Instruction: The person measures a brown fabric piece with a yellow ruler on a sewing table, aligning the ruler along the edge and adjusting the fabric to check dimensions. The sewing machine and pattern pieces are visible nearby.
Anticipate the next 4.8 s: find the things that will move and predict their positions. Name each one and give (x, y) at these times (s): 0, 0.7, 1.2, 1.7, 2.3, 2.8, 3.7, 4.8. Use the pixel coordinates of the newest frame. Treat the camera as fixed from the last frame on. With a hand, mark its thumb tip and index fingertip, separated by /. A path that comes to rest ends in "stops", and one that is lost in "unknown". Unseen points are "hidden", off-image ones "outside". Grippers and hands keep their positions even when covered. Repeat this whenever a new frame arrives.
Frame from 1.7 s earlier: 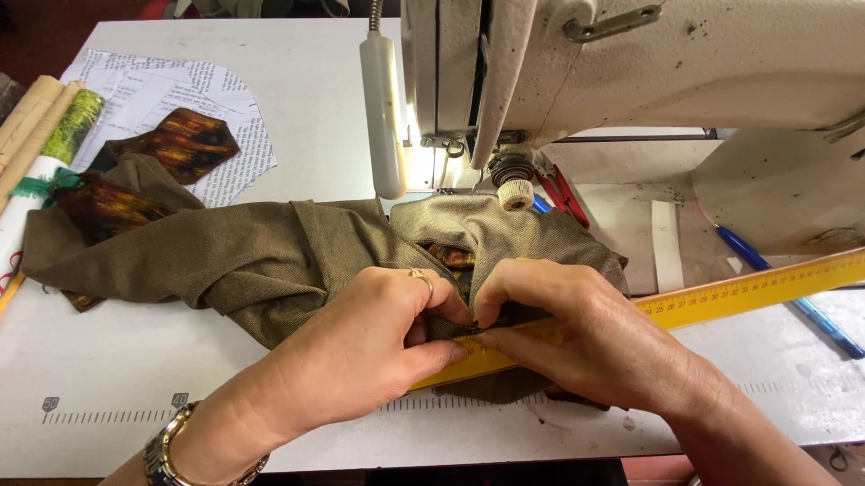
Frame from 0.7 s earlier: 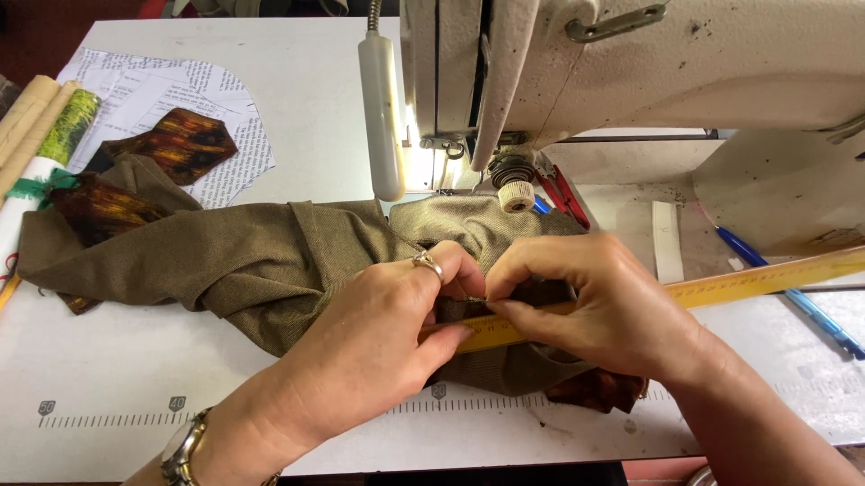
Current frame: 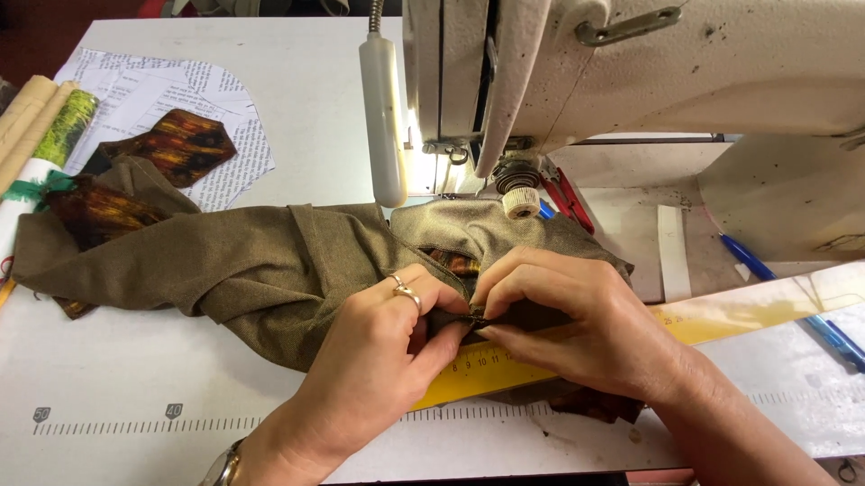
left hand: (462, 321)/(460, 320) (459, 322)/(466, 326) (463, 328)/(470, 333) (469, 331)/(473, 339) (470, 334)/(475, 334) (470, 339)/(476, 343) stops
right hand: (483, 329)/(498, 321) (482, 328)/(487, 329) (489, 311)/(501, 323) (491, 327)/(499, 327) (496, 325)/(505, 319) (496, 330)/(506, 317) (494, 331)/(504, 328) (492, 337)/(496, 341)

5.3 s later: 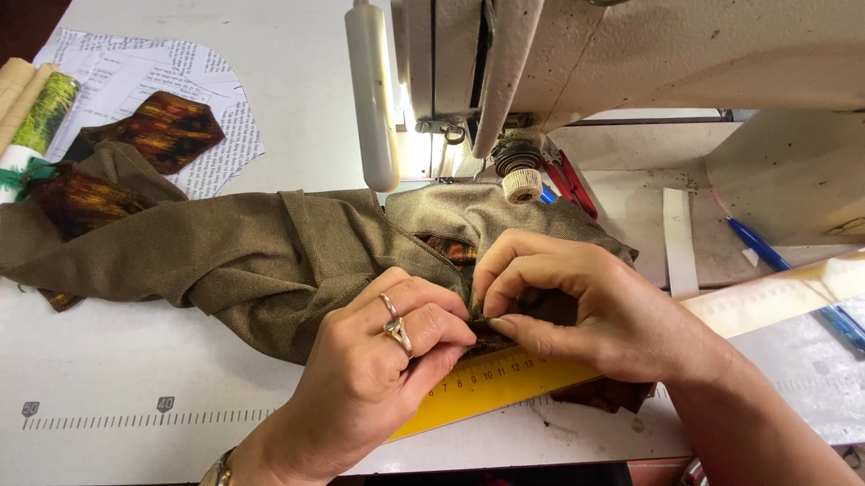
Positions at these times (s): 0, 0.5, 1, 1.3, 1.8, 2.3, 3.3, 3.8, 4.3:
left hand: (469, 333)/(467, 344) (460, 339)/(474, 355) (470, 338)/(471, 350) (469, 340)/(472, 348) (465, 363)/(476, 352) (469, 362)/(481, 350) (471, 359)/(482, 344) (465, 339)/(474, 332) (469, 341)/(479, 322)
right hand: (493, 325)/(499, 329) (502, 329)/(500, 333) (507, 331)/(508, 336) (507, 331)/(505, 337) (507, 323)/(506, 329) (508, 335)/(508, 336) (509, 334)/(507, 340) (511, 322)/(508, 325) (498, 342)/(499, 336)

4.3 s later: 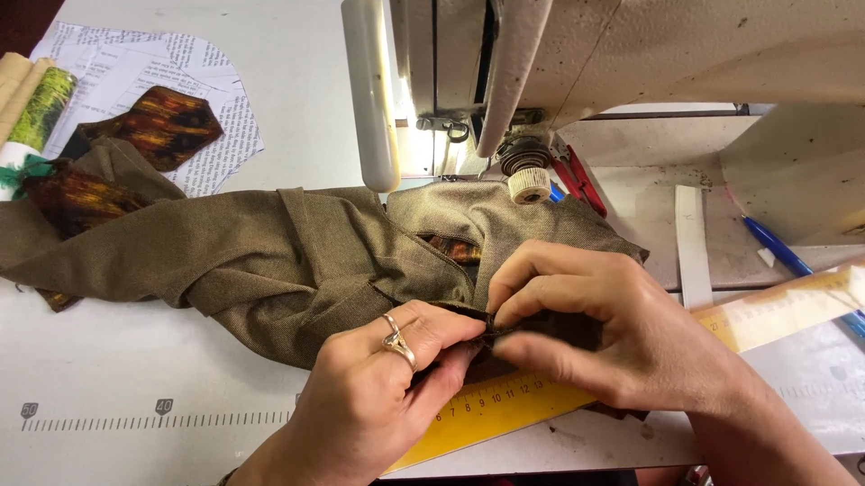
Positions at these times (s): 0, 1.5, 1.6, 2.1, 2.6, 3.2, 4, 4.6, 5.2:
left hand: (471, 348)/(482, 329) (482, 362)/(491, 351) (484, 364)/(488, 350) (482, 376)/(488, 366) (485, 378)/(494, 371) (488, 369)/(496, 358) (489, 360)/(491, 351) (481, 346)/(473, 344) (482, 346)/(474, 344)
right hand: (501, 351)/(503, 344) (507, 342)/(494, 358) (502, 354)/(495, 356) (512, 344)/(509, 352) (512, 336)/(510, 341) (500, 340)/(508, 351) (503, 327)/(506, 349) (511, 339)/(504, 347) (510, 344)/(505, 351)

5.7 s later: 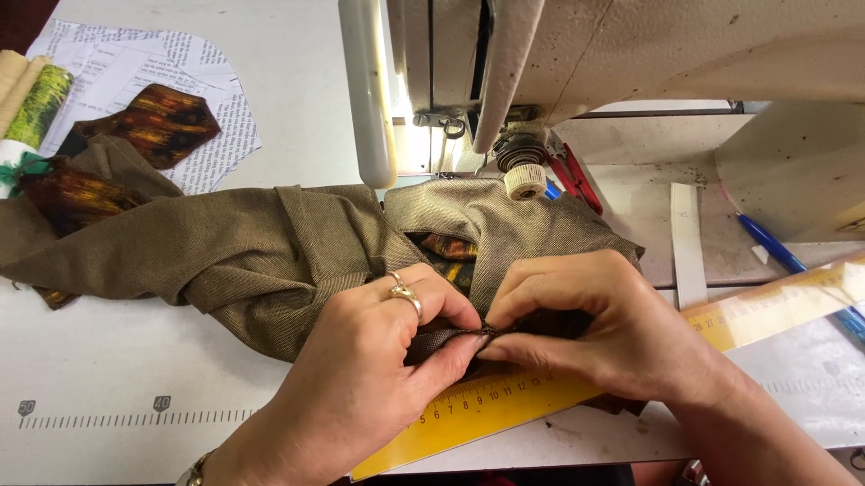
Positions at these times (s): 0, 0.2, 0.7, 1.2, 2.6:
olive-brown fabric garment: (330, 257) (330, 257) (323, 239) (330, 238) (333, 231)
left hand: (475, 332)/(466, 333) (478, 334)/(469, 335) (401, 349)/(377, 327) (426, 328)/(420, 317) (421, 338)/(410, 325)
right hand: (489, 353)/(487, 347) (496, 344)/(493, 345) (547, 309)/(548, 312) (584, 295)/(581, 288) (579, 303)/(574, 293)

